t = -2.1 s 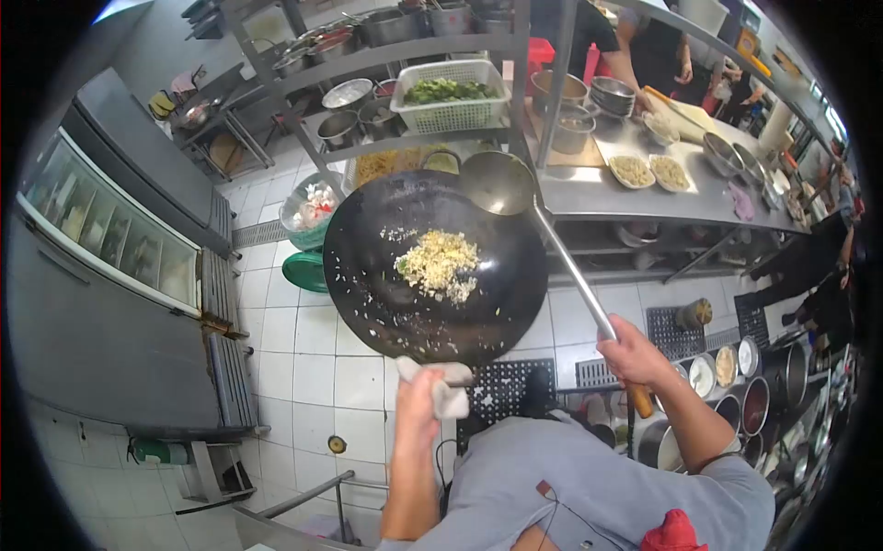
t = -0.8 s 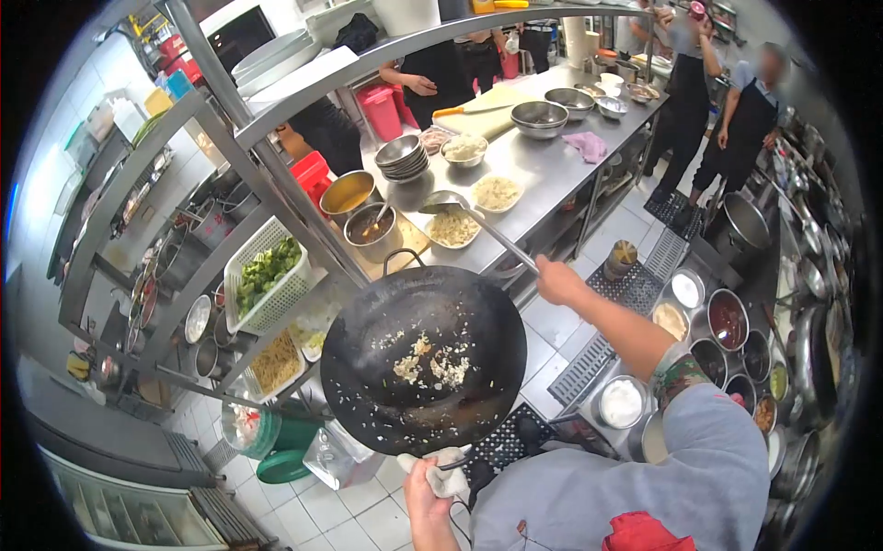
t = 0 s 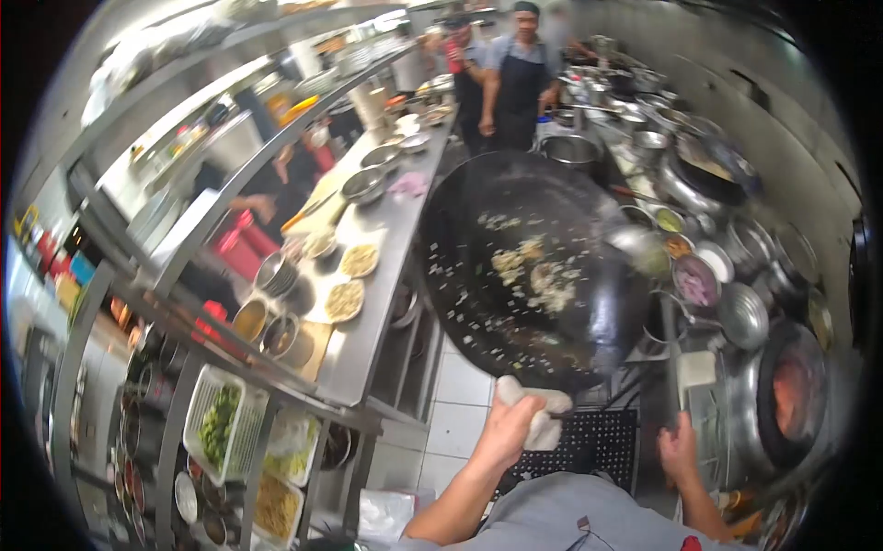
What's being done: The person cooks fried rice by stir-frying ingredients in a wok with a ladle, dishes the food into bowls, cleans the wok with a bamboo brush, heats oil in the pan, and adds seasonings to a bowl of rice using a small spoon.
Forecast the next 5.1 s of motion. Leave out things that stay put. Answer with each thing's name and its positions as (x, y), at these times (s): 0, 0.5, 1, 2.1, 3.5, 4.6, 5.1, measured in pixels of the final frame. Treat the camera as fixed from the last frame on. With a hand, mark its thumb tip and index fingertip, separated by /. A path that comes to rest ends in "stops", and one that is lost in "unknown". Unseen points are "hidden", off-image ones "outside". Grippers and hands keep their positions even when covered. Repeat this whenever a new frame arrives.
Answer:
large black wok: (533, 270) (782, 365) (795, 385) (797, 381) (797, 381) (800, 390) (771, 455)
off-white folded cloth: (538, 412) (750, 385) (771, 407) (732, 381) hidden (759, 412) (705, 508)
bamboo wok brush: hidden (742, 492) (742, 492) (804, 383) (807, 402) (815, 399) hidden
left hand: (539, 405)/(556, 398) (761, 371)/(763, 387) (781, 396)/(781, 403) (749, 372)/(742, 382) (645, 462)/(645, 458) (773, 401)/(769, 413) (718, 448)/(720, 446)

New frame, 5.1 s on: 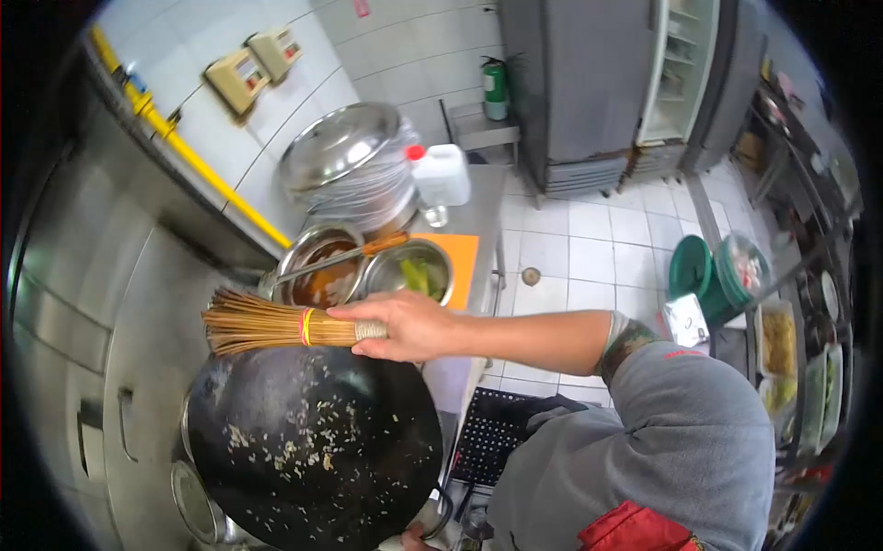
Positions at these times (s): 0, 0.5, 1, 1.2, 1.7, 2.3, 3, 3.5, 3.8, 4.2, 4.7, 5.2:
large black wok: (315, 444) (544, 220) (604, 202) (601, 203) (601, 206) (618, 188) (620, 180) (609, 180) (583, 188) (571, 204) (658, 341) outside
off-white folded cloth: (411, 442) (551, 351) (557, 279) (547, 275) (544, 262) (572, 208) (571, 198) (556, 195) (526, 201) (548, 241) (586, 325) (626, 456)
bamboo wok brush: (297, 326) (606, 226) (617, 218) (652, 221) (616, 260) (658, 216) (628, 204) (666, 208) (660, 225) (661, 239) (581, 514) (330, 463)
left hand: (400, 523)/(392, 512) (565, 336)/(552, 313) (564, 263)/(565, 254) (557, 260)/(561, 249) (553, 250)/(559, 241) (582, 201)/(586, 199) (578, 190)/(583, 188) (561, 188)/(568, 185) (532, 192)/(536, 196) (511, 205)/(515, 211) (577, 273)/(582, 281) (636, 478)/(636, 480)
right hand: (350, 346)/(325, 307) (649, 275)/(639, 241) (648, 258)/(648, 236) (664, 263)/(666, 238) (641, 301)/(645, 275) (655, 241)/(662, 237) (638, 232)/(643, 223) (660, 229)/(667, 229) (648, 257)/(667, 250) (639, 262)/(659, 267) (562, 485)/(571, 495) (370, 466)/(344, 450)

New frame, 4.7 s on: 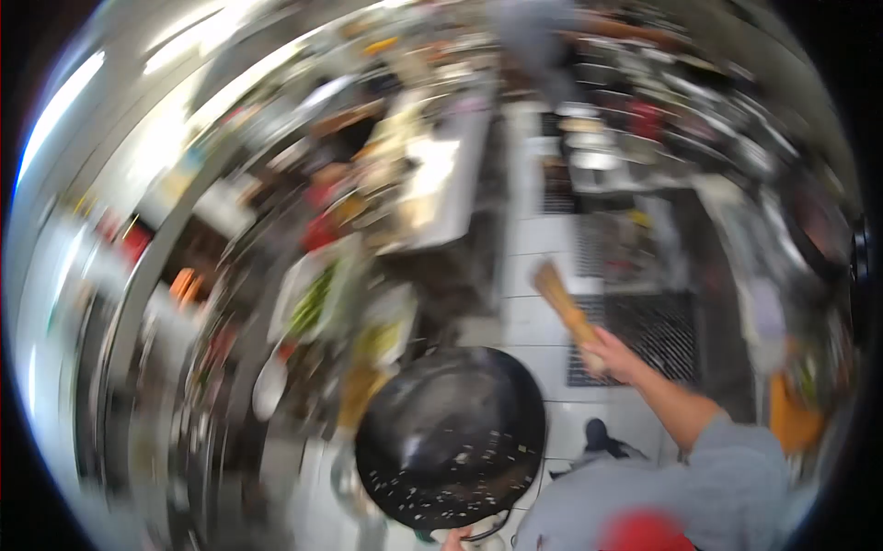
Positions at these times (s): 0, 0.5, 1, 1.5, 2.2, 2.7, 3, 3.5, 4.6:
large black wok: (450, 437) (606, 237) (811, 224) hidden hidden hidden hidden hidden hidden
off-white folded cloth: (494, 489) (509, 356) (747, 225) (812, 290) (723, 220) (708, 270) (692, 267) (629, 275) (445, 233)
bamboo wok brush: (568, 314) (810, 370) (778, 464) (778, 464) (778, 464) (778, 464) (778, 464) (778, 464) hidden
left hand: (467, 531)/(472, 524) (503, 333)/(508, 331) (756, 210)/(758, 217) (825, 279)/(823, 291) (729, 211)/(729, 219) (720, 264)/(722, 274) (704, 262)/(707, 268) (639, 265)/(637, 268) (441, 228)/(448, 229)
right hand: (586, 349)/(582, 337) (772, 379)/(797, 394) (712, 344)/(710, 345) (707, 382)/(708, 377) (694, 334)/(697, 338) (834, 300)/(842, 306) (831, 320)/(838, 318) (701, 396)/(697, 389) (450, 230)/(454, 224)

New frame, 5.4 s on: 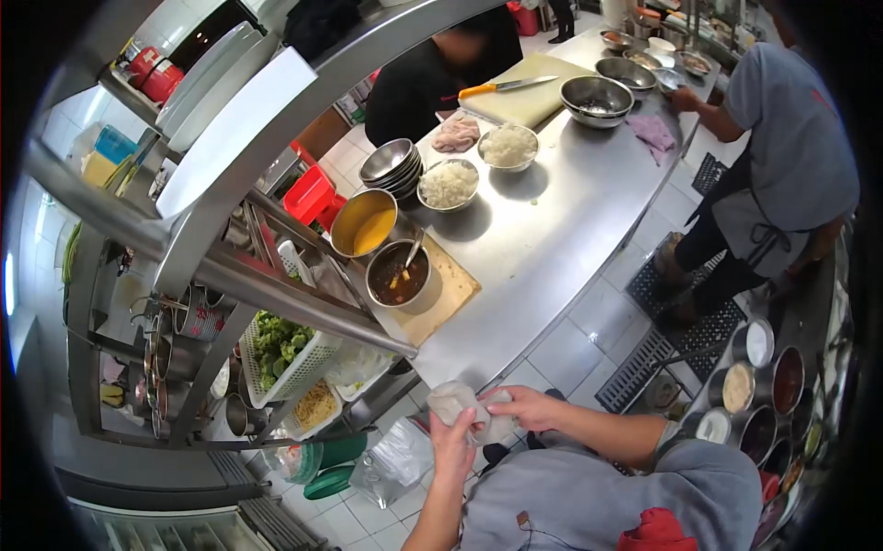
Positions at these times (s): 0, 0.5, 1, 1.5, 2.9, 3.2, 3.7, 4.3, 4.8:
off-white folded cloth: (469, 410) (471, 352) (474, 340) (452, 361) (491, 383) (517, 453) (626, 548) outside outside
left hand: (461, 409)/(451, 393) (412, 383)/(419, 391) (397, 372)/(398, 380) (415, 376)/(418, 382) (479, 370)/(483, 366) (503, 443)/(539, 429) outside/(657, 541) outside outside
right hand: (488, 405)/(479, 401) (509, 302)/(519, 305) (532, 265)/(548, 270) (438, 363)/(442, 352) (483, 396)/(485, 379) (516, 495)/(526, 455) unknown

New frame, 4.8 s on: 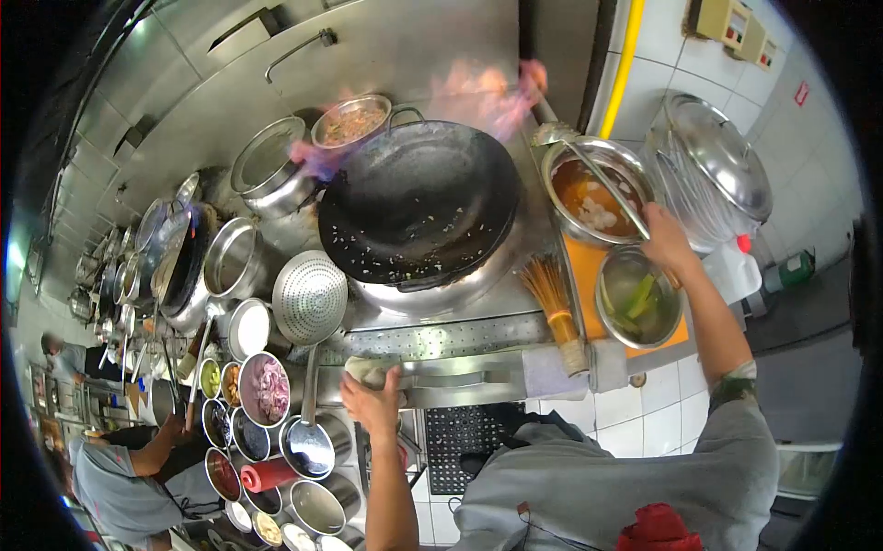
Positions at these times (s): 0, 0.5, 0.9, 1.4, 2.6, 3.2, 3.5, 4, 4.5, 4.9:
long metal ladle with wooden handle: (611, 190) (641, 205) (658, 245) (658, 233) (522, 181) (610, 189) (606, 189) (607, 187) (624, 196) (624, 196)
left hand: (395, 368)/(357, 369) (451, 286)/(436, 296) (492, 434)/(482, 414) (478, 415)/(471, 400) (484, 383)/(471, 378) (482, 385)/(472, 380) (482, 388)/(474, 384) (480, 393)/(476, 388) (458, 291)/(437, 284) (469, 300)/(441, 280)
right hand: (648, 239)/(645, 212) (661, 268)/(659, 244) (672, 298)/(673, 267) (683, 258)/(681, 264) (572, 258)/(559, 204) (648, 242)/(635, 204) (644, 241)/(638, 210) (649, 245)/(650, 217) (594, 300)/(582, 264) (517, 365)/(498, 337)

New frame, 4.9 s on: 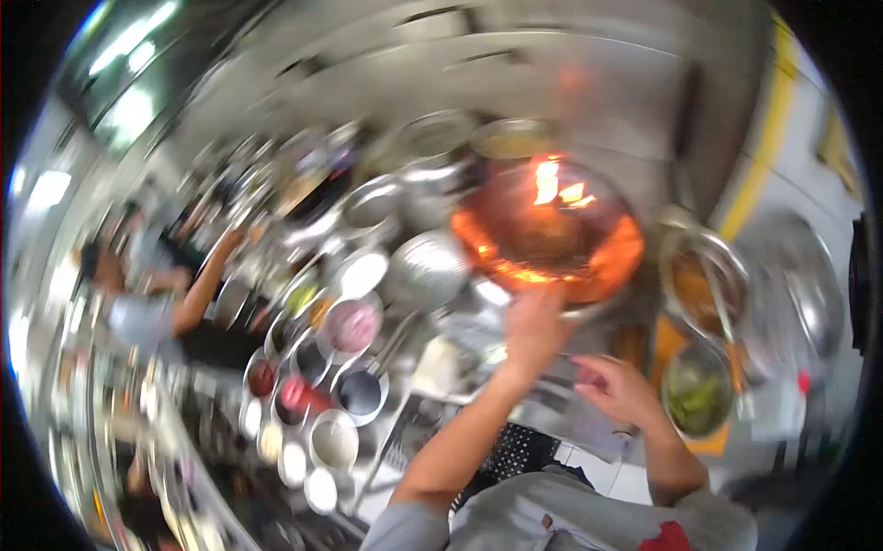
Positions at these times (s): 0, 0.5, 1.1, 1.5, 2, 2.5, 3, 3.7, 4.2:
metal bowl of white rice: hidden (195, 548) (207, 540) (204, 534) (206, 519) (226, 504) (211, 473) stops
small metal spoon: hidden hidden (287, 475) (285, 471) (262, 437) (245, 407) (234, 418) (249, 407) (249, 438)
left hand: (568, 325)/(554, 299) (280, 508)/(274, 509) outside (218, 550)/(219, 549) (236, 549)/(234, 549) (269, 545)/(269, 547) (256, 504)/(256, 508) (250, 510)/(250, 513) (251, 497)/(251, 501)
right hand: (583, 392)/(579, 363) (458, 473)/(458, 472) (314, 497)/(312, 489) (304, 476)/(298, 461) (248, 428)/(250, 425) (244, 400)/(246, 399) (236, 395)/(238, 396) (251, 397)/(255, 398) (253, 435)/(254, 434)

